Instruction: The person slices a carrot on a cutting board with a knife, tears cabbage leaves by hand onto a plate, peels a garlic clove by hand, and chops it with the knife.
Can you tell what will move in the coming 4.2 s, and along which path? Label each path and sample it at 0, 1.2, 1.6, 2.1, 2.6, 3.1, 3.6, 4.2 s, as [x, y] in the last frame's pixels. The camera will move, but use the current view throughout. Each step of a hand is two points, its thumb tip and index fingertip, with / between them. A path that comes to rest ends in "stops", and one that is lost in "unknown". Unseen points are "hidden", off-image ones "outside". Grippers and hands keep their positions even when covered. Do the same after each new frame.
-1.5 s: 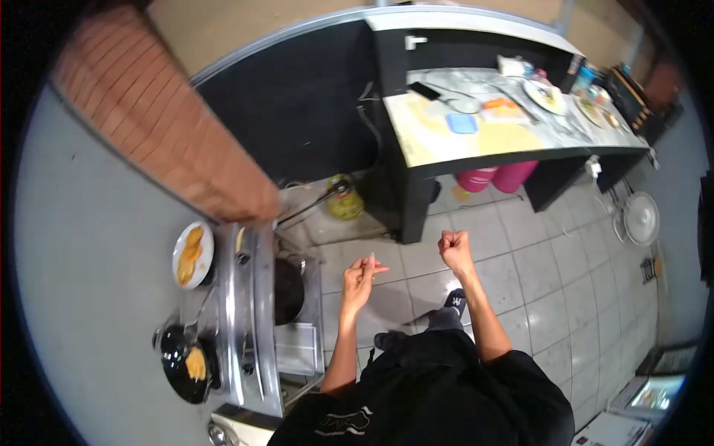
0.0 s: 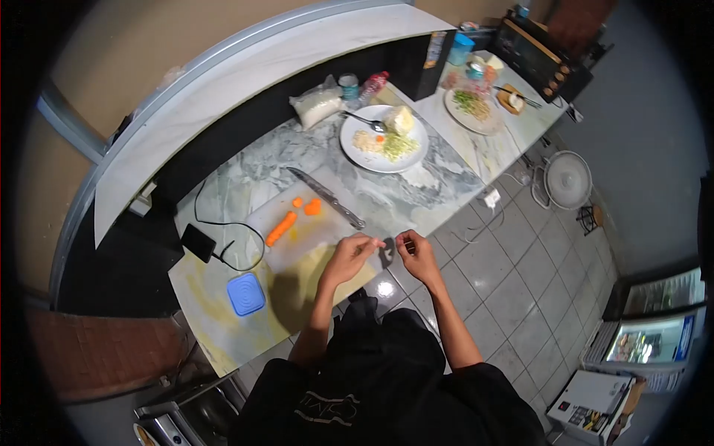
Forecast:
kitchen knife: [328, 197] [318, 197] [298, 213] [296, 212] [298, 214] [298, 214] [298, 213] [304, 212]
left hand: [376, 241]/[382, 245] [295, 226]/[296, 216] stops
right hand: [398, 241]/[398, 241] [337, 211]/[345, 235] [311, 224]/[321, 243] [312, 226]/[318, 238] [314, 227]/[322, 241] [315, 229]/[324, 243] [315, 228]/[330, 245] [319, 228]/[333, 245]

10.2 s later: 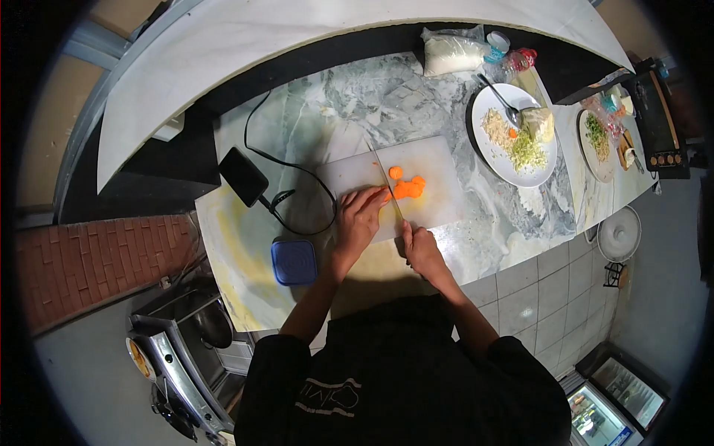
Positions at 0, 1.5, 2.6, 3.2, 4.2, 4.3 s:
kitchen knife: [393, 193] [407, 201] [434, 179] [433, 177] [444, 184] [447, 184]
peeled carrot: [374, 201] [374, 200] [373, 200] [373, 198] [393, 198] [397, 199]
left hand: [379, 202]/[386, 190] [381, 205]/[383, 189] [382, 205]/[383, 188] [375, 214]/[372, 185] [391, 208]/[391, 188] [400, 208]/[400, 187]
right hand: [403, 223]/[408, 244] [414, 224]/[421, 223] [437, 201]/[450, 196] stops

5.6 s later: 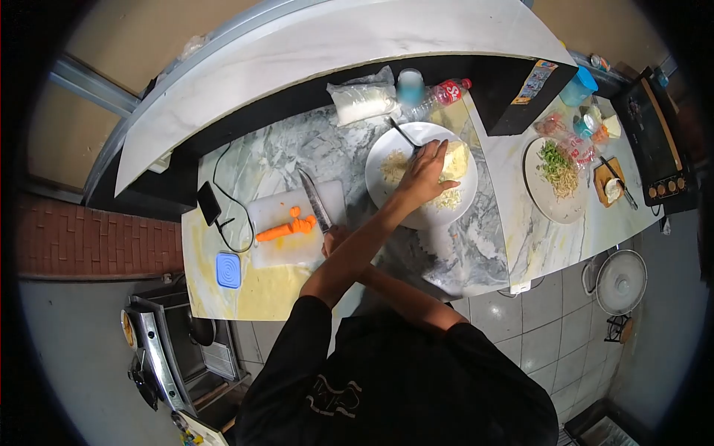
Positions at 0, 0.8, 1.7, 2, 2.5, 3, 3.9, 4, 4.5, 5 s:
cabbage wedge: [452, 161] [454, 160] [410, 177] [409, 202] [399, 204] [400, 205] [413, 198] [414, 198] [415, 180] [410, 165]
large cabbage leaf: hidden hidden hidden hidden hidden hidden [422, 199] [425, 201] [431, 208] [444, 205]
left hand: [454, 184]/[444, 140] [458, 178]/[452, 142] [411, 186]/[413, 150] [408, 218]/[416, 174] [397, 218]/[401, 173] [390, 202]/[408, 180] [393, 171]/[420, 176] [395, 170]/[421, 177] [393, 156]/[421, 163] [391, 155]/[421, 150]
right hand: [325, 248]/[328, 241] [322, 242]/[332, 239] [438, 216]/[451, 179] [420, 236]/[426, 164] [414, 225]/[425, 188] [426, 205]/[434, 199] [438, 192]/[442, 188] [439, 193]/[444, 189] [454, 209]/[456, 202] [469, 211]/[471, 205]

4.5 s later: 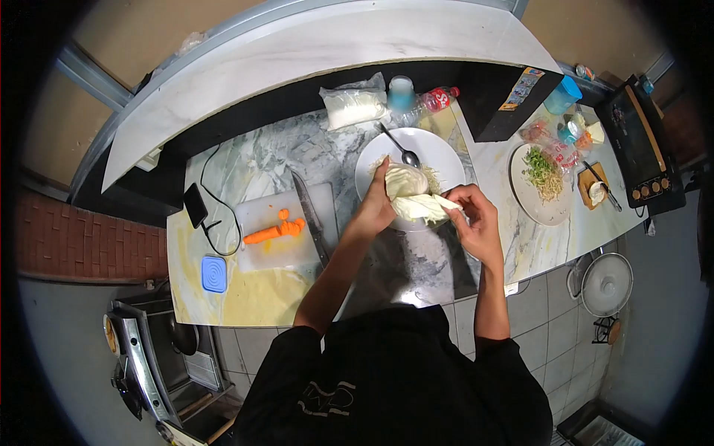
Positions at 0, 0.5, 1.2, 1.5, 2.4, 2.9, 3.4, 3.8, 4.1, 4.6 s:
cabbage wedge: [405, 183] [401, 167] [405, 157] [410, 153] [414, 146] [408, 148] [427, 141] [432, 142] [430, 153] [428, 151]
large cabbage leaf: [424, 206] [435, 205] [430, 205] [432, 203] [427, 187] [424, 198] [474, 189] [469, 189] [458, 173] [448, 174]
left hand: [384, 158]/[411, 166] [382, 157]/[412, 153] [380, 148]/[413, 143] [393, 142]/[417, 139] [383, 129]/[417, 130] [402, 130]/[410, 134] [447, 157]/[417, 119] [443, 162]/[429, 119] [435, 178]/[431, 125] [427, 174]/[430, 127]
right hand: [447, 207]/[448, 200] [461, 209]/[462, 203] [455, 226]/[452, 215] [454, 226]/[452, 217] [417, 193]/[427, 173] [432, 208]/[430, 199] [482, 177]/[478, 182] [474, 176]/[474, 179] [457, 160]/[465, 155] [453, 159]/[459, 145]

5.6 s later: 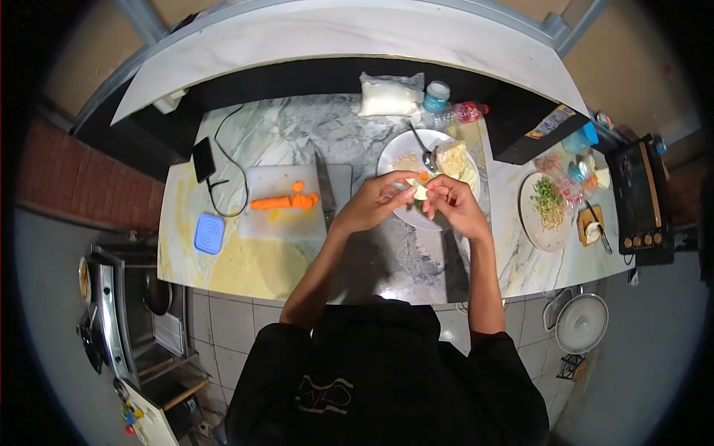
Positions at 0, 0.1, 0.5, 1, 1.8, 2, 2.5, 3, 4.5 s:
small pale cabbage piece: [419, 192] [398, 198] [320, 227] [258, 242] [258, 241] [259, 240] [255, 241] stops
left hand: [410, 193]/[416, 176] [395, 201]/[400, 188] [317, 228]/[319, 219] [249, 236]/[255, 230] [249, 234]/[253, 232] [252, 235]/[254, 229] [246, 237]/[250, 231] stops
right hand: [430, 197]/[427, 194] [411, 202]/[407, 198] [323, 221]/[325, 227] [261, 235]/[264, 238] [260, 233]/[261, 233] [260, 232]/[262, 231] [258, 235]/[257, 231] stops

